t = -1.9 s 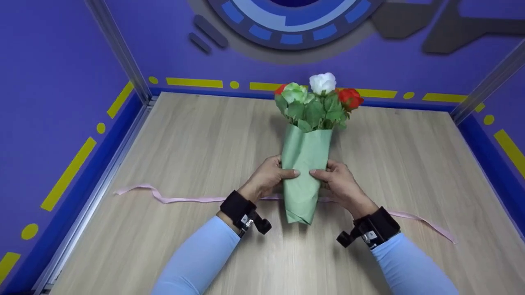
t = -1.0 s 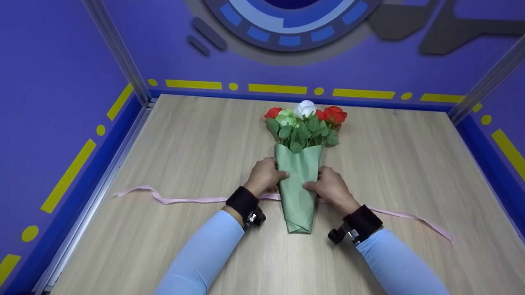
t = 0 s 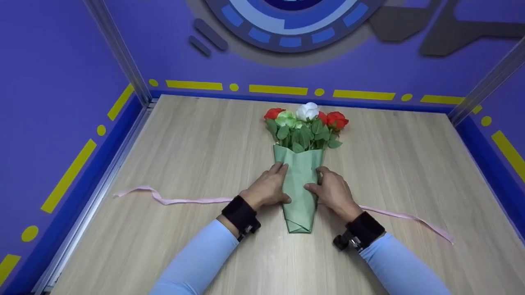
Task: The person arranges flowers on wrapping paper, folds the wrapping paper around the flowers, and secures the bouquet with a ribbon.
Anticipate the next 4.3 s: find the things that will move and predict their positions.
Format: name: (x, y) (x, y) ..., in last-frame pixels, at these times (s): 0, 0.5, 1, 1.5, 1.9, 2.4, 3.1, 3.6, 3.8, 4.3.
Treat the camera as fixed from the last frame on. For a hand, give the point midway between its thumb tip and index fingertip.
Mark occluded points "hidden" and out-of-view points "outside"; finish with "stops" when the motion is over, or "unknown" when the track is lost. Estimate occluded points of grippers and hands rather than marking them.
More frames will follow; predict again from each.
pink ribbon: (221, 200) (221, 200) (277, 197) (277, 198) (277, 196) stops
left hand: (292, 184) (291, 183) (264, 202) (240, 202) (237, 187) (247, 158) (277, 160) (295, 166) (302, 164) (324, 170)
right hand: (315, 179) (315, 180) (331, 202) (358, 204) (369, 192) (371, 173) (349, 163) (339, 163) (338, 161) (330, 158)

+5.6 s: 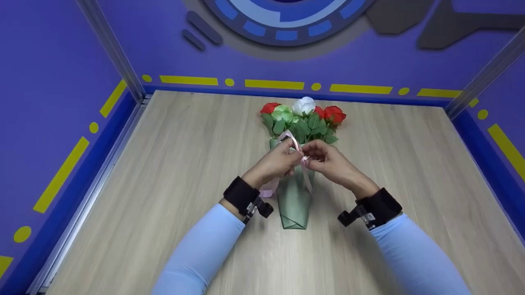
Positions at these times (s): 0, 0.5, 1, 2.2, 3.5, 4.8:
pink ribbon: (304, 164) (300, 165) (301, 164) (302, 167) (304, 164) (303, 177)
left hand: (305, 156) (305, 158) (305, 159) (304, 160) (303, 159) (303, 184)
right hand: (305, 161) (307, 168) (310, 169) (321, 166) (344, 157) (352, 146)

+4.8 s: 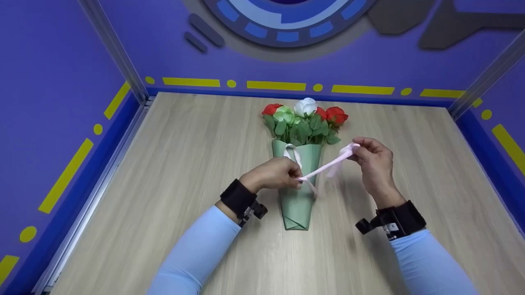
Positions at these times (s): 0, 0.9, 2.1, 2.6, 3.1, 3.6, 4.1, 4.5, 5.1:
pink ribbon: (304, 178) (300, 171) (299, 183) (298, 187) stops
left hand: (304, 185) (290, 179) (264, 179) (260, 180) (248, 186) (240, 190) (238, 193) (248, 194) (282, 193)
right hand: (354, 147) (353, 164) (341, 196) (349, 193) (365, 197) (376, 199) (382, 201) (370, 194) (321, 196)

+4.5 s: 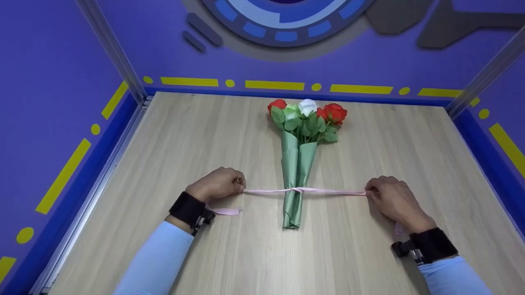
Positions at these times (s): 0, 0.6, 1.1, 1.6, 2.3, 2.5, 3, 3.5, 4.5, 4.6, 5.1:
pink ribbon: (295, 189) (296, 189) (294, 194) (301, 190) (301, 189) (303, 189) (307, 186) stops
left hand: (247, 194) (281, 193) (271, 197) (275, 192) (276, 195) (279, 191) (273, 182) (273, 179) (285, 178) (286, 177) (293, 162)
right hand: (368, 193) (319, 195) (329, 201) (337, 193) (346, 180) (347, 177) (350, 176) (358, 164) (316, 132) (313, 131) (307, 135)

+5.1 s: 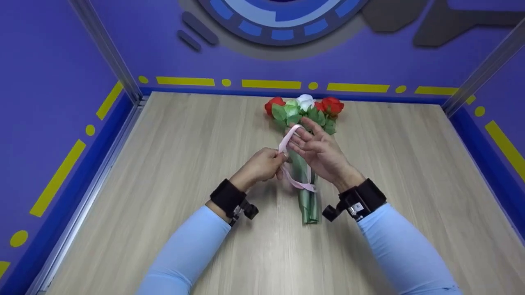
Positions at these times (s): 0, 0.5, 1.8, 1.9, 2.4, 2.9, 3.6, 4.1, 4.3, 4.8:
pink ribbon: (305, 186) (299, 183) (303, 171) (304, 175) (301, 170) (304, 169) (308, 178) stops
left hand: (291, 161) (289, 160) (297, 182) (297, 184) (289, 164) (298, 159) (305, 185) (343, 199) (329, 207) (318, 168)
right hand: (305, 134) (291, 172) (314, 164) (314, 164) (309, 177) (313, 174) (318, 162) (319, 163) (319, 162) (316, 166)

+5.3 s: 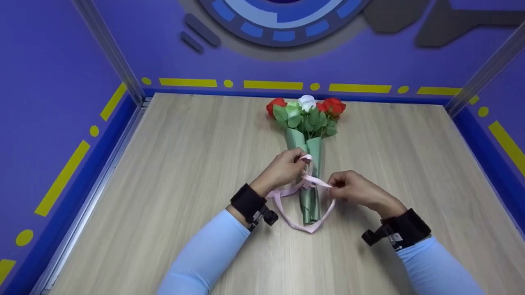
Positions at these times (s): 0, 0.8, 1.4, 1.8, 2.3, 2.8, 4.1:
left hand: (310, 166) (309, 167) (307, 184) (306, 182) (317, 180) (311, 177) (293, 174)
right hand: (331, 197) (335, 187) (332, 181) (329, 183) (315, 186) (317, 186) (334, 175)

